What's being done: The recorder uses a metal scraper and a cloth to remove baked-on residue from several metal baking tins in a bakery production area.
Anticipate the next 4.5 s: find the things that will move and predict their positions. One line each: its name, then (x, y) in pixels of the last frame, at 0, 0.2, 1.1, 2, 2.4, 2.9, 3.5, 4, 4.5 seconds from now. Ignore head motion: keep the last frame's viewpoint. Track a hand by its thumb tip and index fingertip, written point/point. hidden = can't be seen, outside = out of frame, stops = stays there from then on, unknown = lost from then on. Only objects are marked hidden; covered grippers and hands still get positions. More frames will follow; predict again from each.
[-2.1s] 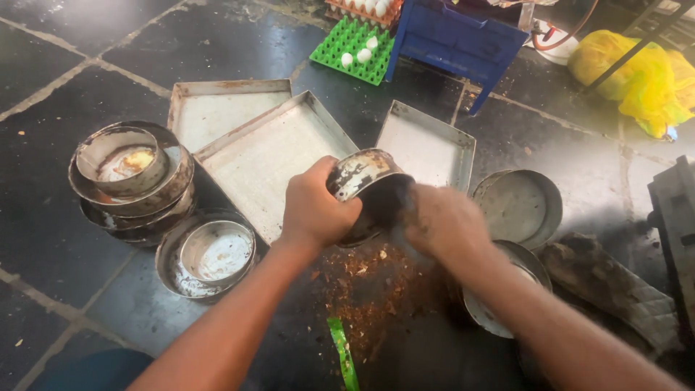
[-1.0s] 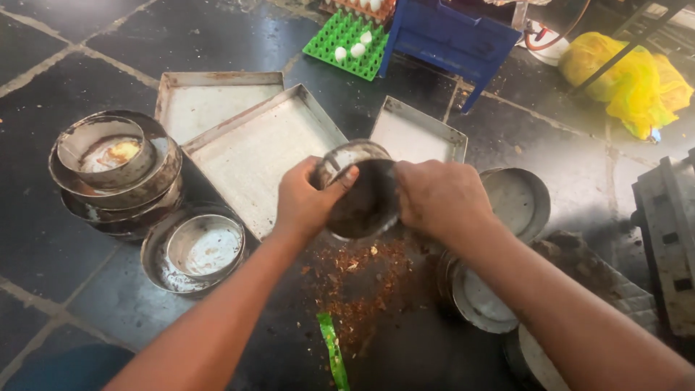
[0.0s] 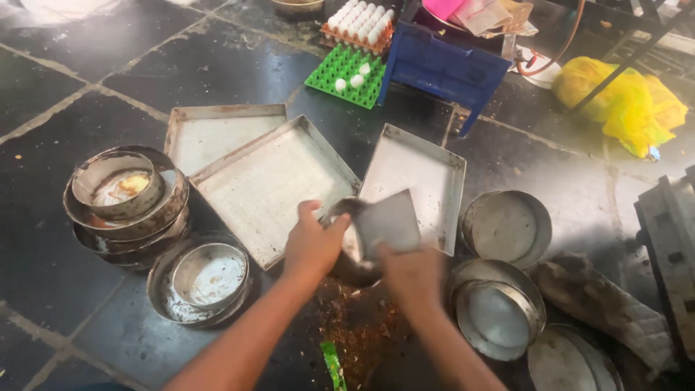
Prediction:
flat metal scraper: (388, 224) (436, 201) (590, 220) (481, 253) (473, 235) (454, 244) (400, 214) (375, 240) (370, 248)
small round baking tin: (353, 241) (326, 274) (504, 227) stops
small round tin with yellow cake residue: (116, 186) (116, 186) (116, 186) (114, 158) (323, 195) (375, 285) (374, 229) (369, 251) (369, 230)
left hand: (338, 226)/(306, 213) (325, 239)/(296, 226) (334, 241)/(319, 238) (136, 203)/(134, 197) (319, 237)/(322, 223) (352, 291)/(327, 288) (355, 234)/(350, 222) (378, 259)/(371, 245) (368, 258)/(362, 236)
right hand: (392, 235)/(397, 244) (395, 221)/(393, 230) (589, 219)/(580, 226) (493, 260)/(489, 261) (480, 240)/(476, 238) (457, 253)/(461, 246) (413, 225)/(423, 219) (378, 247)/(385, 245) (385, 278)/(377, 245)

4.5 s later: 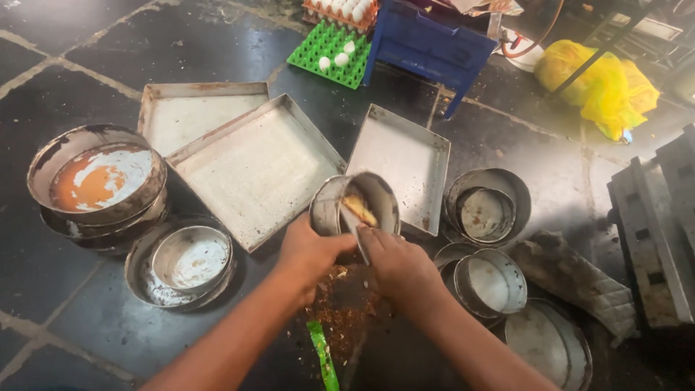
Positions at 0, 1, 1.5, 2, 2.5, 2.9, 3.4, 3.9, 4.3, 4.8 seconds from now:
flat metal scraper: (356, 230) (383, 224) (385, 224) (375, 229) (353, 217) (364, 216) (359, 249) (364, 237) (410, 233) (419, 233)
small round tin with yellow cake residue: (355, 212) (358, 246) (331, 227) (321, 226) (349, 220) (357, 225) (360, 239) (375, 247) (368, 226) (373, 232)
left hand: (354, 240)/(349, 219) (351, 255)/(341, 234) (343, 233)/(304, 206) (318, 211)/(292, 182) (332, 214)/(322, 174) (342, 223)/(334, 199) (335, 225)/(326, 189) (348, 250)/(357, 208) (346, 223)/(342, 181) (358, 226)/(339, 185)
right hand: (371, 260)/(363, 228) (388, 227)/(394, 230) (393, 221)/(402, 218) (393, 220)/(395, 216) (377, 222)/(377, 215) (374, 225)/(364, 204) (379, 274)/(362, 246) (381, 276)/(376, 232) (419, 229)/(428, 213) (424, 221)/(434, 211)

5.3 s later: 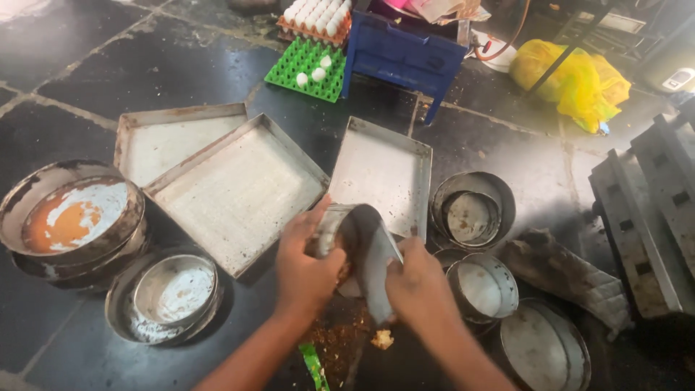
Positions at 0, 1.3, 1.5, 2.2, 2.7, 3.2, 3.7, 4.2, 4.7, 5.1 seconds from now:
flat metal scraper: (379, 272) (369, 272) (334, 261) (355, 215) (359, 207) (364, 197) (314, 240) (326, 231) (337, 222) (351, 201)
small round tin with yellow cake residue: (350, 245) (328, 224) (326, 200) (331, 206) (319, 183) (320, 162) (302, 197) (321, 211) (313, 181) (320, 198)
left hand: (334, 251)/(326, 196) (320, 223)/(308, 185) (309, 211)/(303, 177) (322, 203)/(302, 179) (331, 169)/(304, 169) (325, 151)/(294, 155) (292, 200)/(274, 197) (332, 205)/(297, 210) (315, 180)/(285, 186) (333, 198)/(319, 193)
right hand: (390, 255)/(397, 250) (356, 245)/(360, 238) (351, 250)/(351, 244) (361, 198)/(362, 202) (355, 173)/(351, 161) (361, 175)/(364, 163) (330, 228)/(325, 215) (354, 202)/(347, 181) (346, 201)/(346, 203) (345, 188)/(343, 172)

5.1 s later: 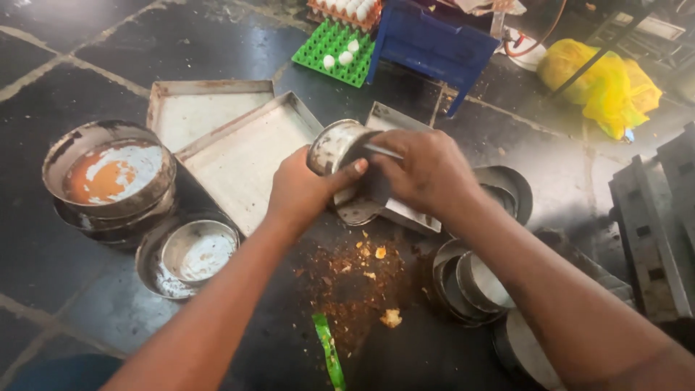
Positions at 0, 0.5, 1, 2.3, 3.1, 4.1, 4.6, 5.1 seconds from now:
flat metal scraper: (380, 174) (381, 213) (412, 193) (410, 198) (400, 193) (404, 220) (381, 178) (400, 228)
small round tin with yellow cake residue: (351, 168) (352, 162) (376, 173) (372, 177) (357, 175) (367, 173) (356, 189) (357, 180)
left hand: (365, 168)/(348, 165) (367, 158)/(340, 155) (385, 176)/(351, 161) (396, 178)/(362, 149) (347, 171)/(338, 132) (354, 171)/(368, 133) (341, 164)/(352, 137) (336, 157)/(350, 131)
right hand: (376, 161)/(375, 145) (381, 186)/(380, 180) (410, 162)/(405, 161) (398, 176)/(393, 153) (411, 188)/(405, 162) (402, 191)/(398, 177) (422, 202)/(399, 171) (404, 221)/(404, 197)

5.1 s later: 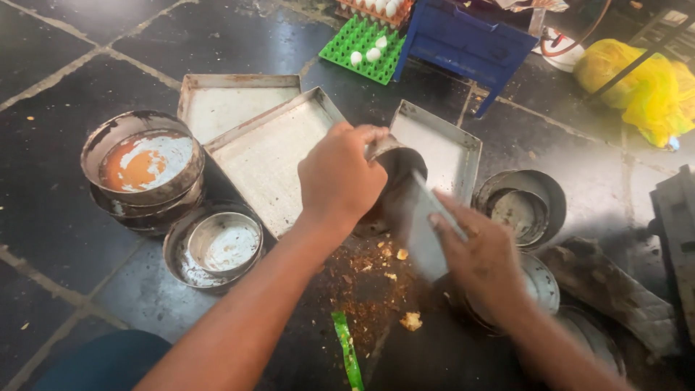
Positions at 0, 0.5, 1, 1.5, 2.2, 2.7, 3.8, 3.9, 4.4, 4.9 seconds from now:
flat metal scraper: (430, 230) (403, 236) (434, 213) (434, 236) (439, 222) (433, 213) (452, 167) (422, 187) (400, 221) (415, 179)
small round tin with yellow cake residue: (389, 179) (394, 164) (399, 187) (402, 194) (418, 171) (399, 165) (342, 201) (360, 205) (374, 195) (401, 182)
left hand: (369, 155)/(385, 128) (364, 150)/(380, 124) (414, 166)/(391, 153) (386, 178)/(380, 153) (421, 172)/(396, 151) (372, 163)/(367, 137) (355, 187)/(326, 164) (361, 187)/(332, 163) (356, 181)/(332, 159) (381, 196)/(382, 185)
right hand: (435, 223)/(436, 198) (428, 217)/(426, 200) (429, 183)/(423, 167) (433, 227)/(424, 183) (433, 190)/(427, 169) (445, 203)/(445, 180) (455, 174)/(464, 163) (431, 192)/(442, 180) (420, 212)/(436, 193) (419, 183)/(423, 180)

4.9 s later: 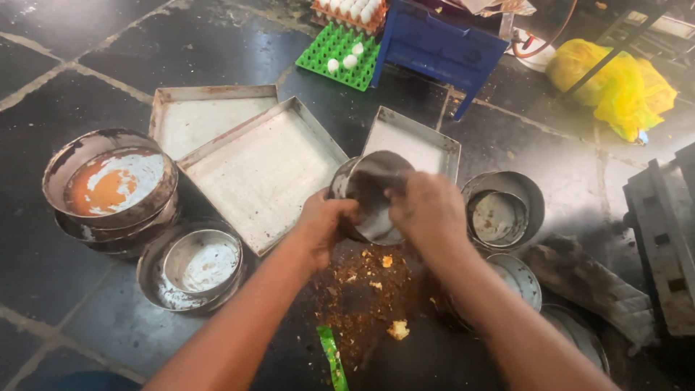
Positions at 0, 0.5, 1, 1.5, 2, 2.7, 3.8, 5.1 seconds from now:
flat metal scraper: (389, 191) (390, 179) (394, 174) (467, 171) (393, 223) (533, 201) (366, 174) (387, 211)
small round tin with yellow cake residue: (372, 197) (376, 198) (375, 195) (346, 210) (365, 242) (527, 220) (517, 222) (517, 222)
round tin with white-patched base: (203, 262) (203, 262) (203, 262) (203, 262) (203, 262) (203, 262) (348, 205) (385, 245)
left hand: (355, 210)/(357, 197) (357, 212)/(354, 195) (357, 208)/(353, 192) (353, 207)/(326, 204) (366, 225)/(330, 219) (288, 245)/(253, 254) (318, 211)/(315, 205) (370, 255)/(360, 221)
right hand: (392, 195)/(396, 192) (391, 187)/(399, 183) (394, 186)/(400, 183) (454, 182)/(485, 165) (407, 225)/(414, 221) (563, 189)/(557, 186) (383, 173)/(392, 162) (400, 200)/(417, 187)

